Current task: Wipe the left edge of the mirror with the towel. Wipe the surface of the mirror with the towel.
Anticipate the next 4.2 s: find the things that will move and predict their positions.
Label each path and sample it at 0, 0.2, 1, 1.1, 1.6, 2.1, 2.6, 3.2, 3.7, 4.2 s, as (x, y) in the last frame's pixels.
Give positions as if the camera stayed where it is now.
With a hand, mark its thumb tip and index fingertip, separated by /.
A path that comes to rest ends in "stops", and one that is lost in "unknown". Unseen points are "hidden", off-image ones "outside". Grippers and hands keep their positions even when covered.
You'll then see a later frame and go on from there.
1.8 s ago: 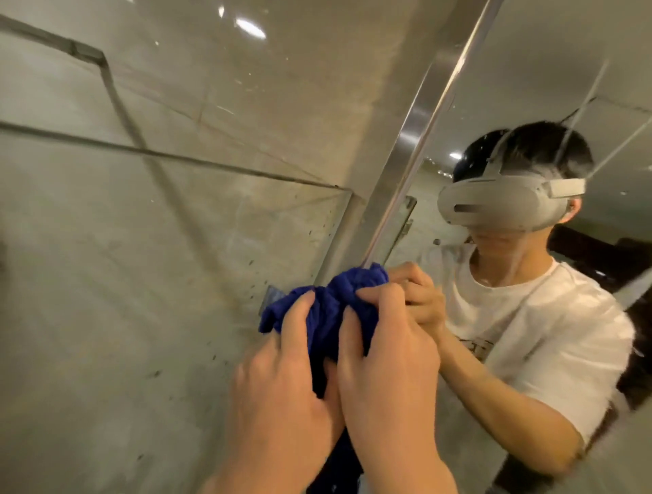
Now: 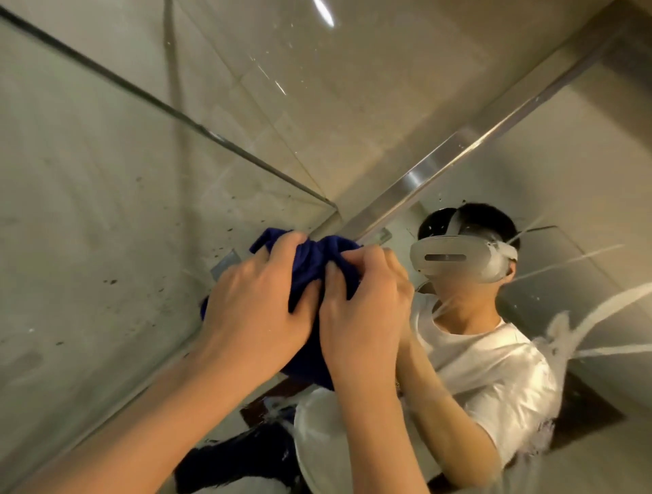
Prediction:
dark blue towel: (311, 290) (324, 280) (394, 234) (428, 212) (473, 186) (543, 137) (439, 200) (534, 117) (432, 231) (503, 184)
left hand: (319, 274)/(307, 228) (343, 265)/(328, 206) (409, 200)/(410, 158) (443, 169)/(441, 119) (489, 116)/(472, 93) (588, 35)/(570, 6) (479, 140)/(460, 122) (586, 41)/outside (453, 151)/(433, 134) (448, 100)/(483, 18)

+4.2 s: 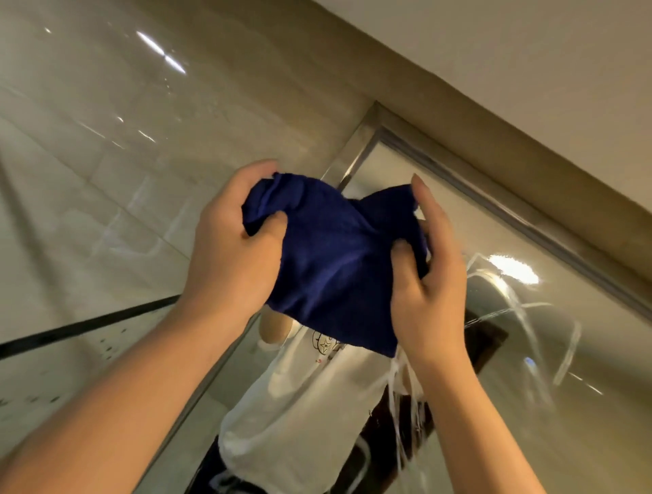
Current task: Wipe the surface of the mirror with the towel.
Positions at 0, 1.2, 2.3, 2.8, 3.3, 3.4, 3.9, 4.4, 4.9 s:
dark blue towel: (334, 263) (399, 243) (407, 221) (399, 220) (417, 221) (468, 248) (409, 207) (543, 303) (461, 266)
left hand: (278, 210)/(283, 151) (406, 165)/(382, 145) (389, 165)/(384, 145) (368, 153)/(363, 156) (410, 207)/(410, 170) (462, 235)/(466, 201) (399, 197)/(400, 156) (541, 298)/(546, 247) (462, 254)/(455, 210)
right hand: (401, 244)/(408, 185) (466, 167)/(457, 183) (445, 227)/(445, 207) (427, 227)/(436, 198) (438, 232)/(456, 200) (491, 264)/(510, 233) (427, 218)/(446, 185) (556, 314)/(585, 277) (484, 273)/(504, 237)

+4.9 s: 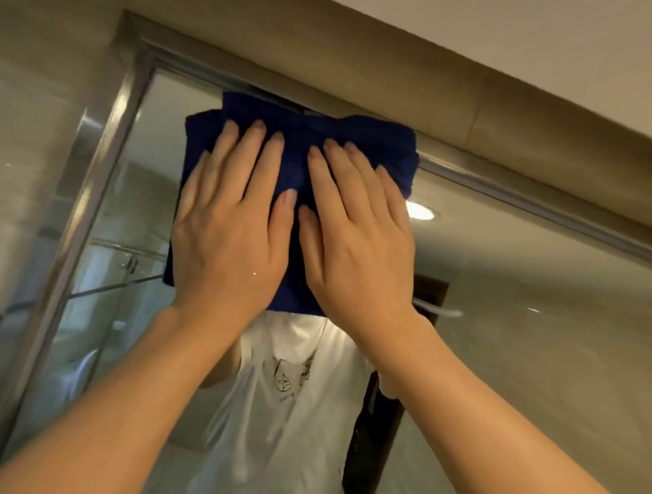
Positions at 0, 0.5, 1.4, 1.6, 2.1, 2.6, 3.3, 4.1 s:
dark blue towel: (293, 199) (555, 293) outside outside outside outside outside outside
left hand: (283, 181)/(267, 132) (548, 289)/(537, 232) outside outside outside outside outside outside
right hand: (317, 198)/(329, 149) (567, 298)/(582, 250) outside outside outside outside outside outside

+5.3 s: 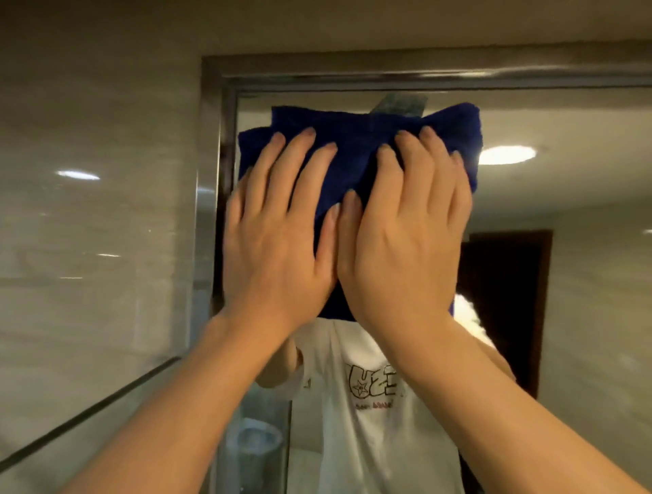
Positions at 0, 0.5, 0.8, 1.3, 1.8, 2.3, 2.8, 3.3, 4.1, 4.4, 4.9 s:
dark blue towel: (351, 204) (357, 295) (422, 295) (464, 262) (445, 299) outside outside outside outside outside outside
left hand: (327, 197)/(316, 145) (342, 295)/(319, 236) (403, 293)/(386, 233) (449, 254)/(430, 194) (426, 300)/(402, 238) outside outside outside outside outside outside
right hand: (372, 184)/(399, 149) (377, 277)/(400, 230) (447, 274)/(477, 228) (494, 239)/(524, 192) (471, 279)/(494, 227) outside outside outside outside outside outside

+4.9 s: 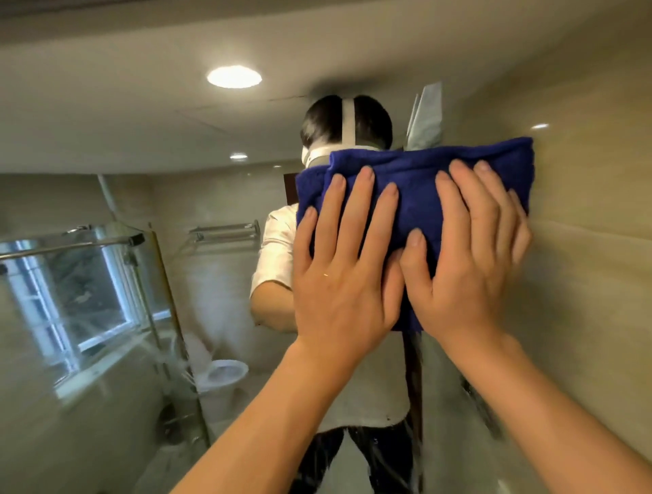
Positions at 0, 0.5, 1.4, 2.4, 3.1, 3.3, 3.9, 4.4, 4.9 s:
dark blue towel: (410, 232) (285, 252) (48, 289) outside outside outside outside (91, 356) (189, 337)
left hand: (392, 240)/(378, 186) (271, 256)/(247, 206) (34, 300)/(10, 252) outside outside outside outside (90, 358)/(60, 315) (184, 339)/(160, 293)
right hand: (426, 222)/(454, 173) (300, 241)/(318, 194) (61, 286)/(76, 244) outside outside outside outside (111, 346)/(109, 309) (208, 330)/(213, 289)

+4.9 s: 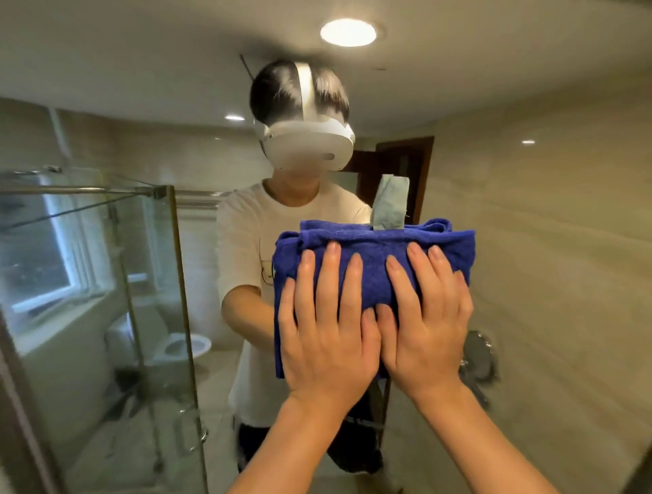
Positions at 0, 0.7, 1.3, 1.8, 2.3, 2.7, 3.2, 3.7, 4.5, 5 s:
dark blue towel: (373, 297) (587, 296) outside outside (601, 253) (503, 208) (344, 189) (93, 301) (79, 316) (87, 381)
left hand: (363, 299)/(346, 251) (574, 300)/(566, 259) outside outside (586, 256)/(581, 208) (485, 209)/(479, 149) (324, 195)/(305, 131) (84, 306)/(42, 256) (60, 327)/(34, 282) (70, 395)/(10, 393)
right hand: (389, 293)/(400, 253) (608, 293)/(616, 257) outside outside (615, 247)/(632, 207) (524, 199)/(541, 149) (361, 185)/(374, 132) (122, 295)/(115, 255) (108, 307)/(106, 288) (134, 380)/(126, 373)

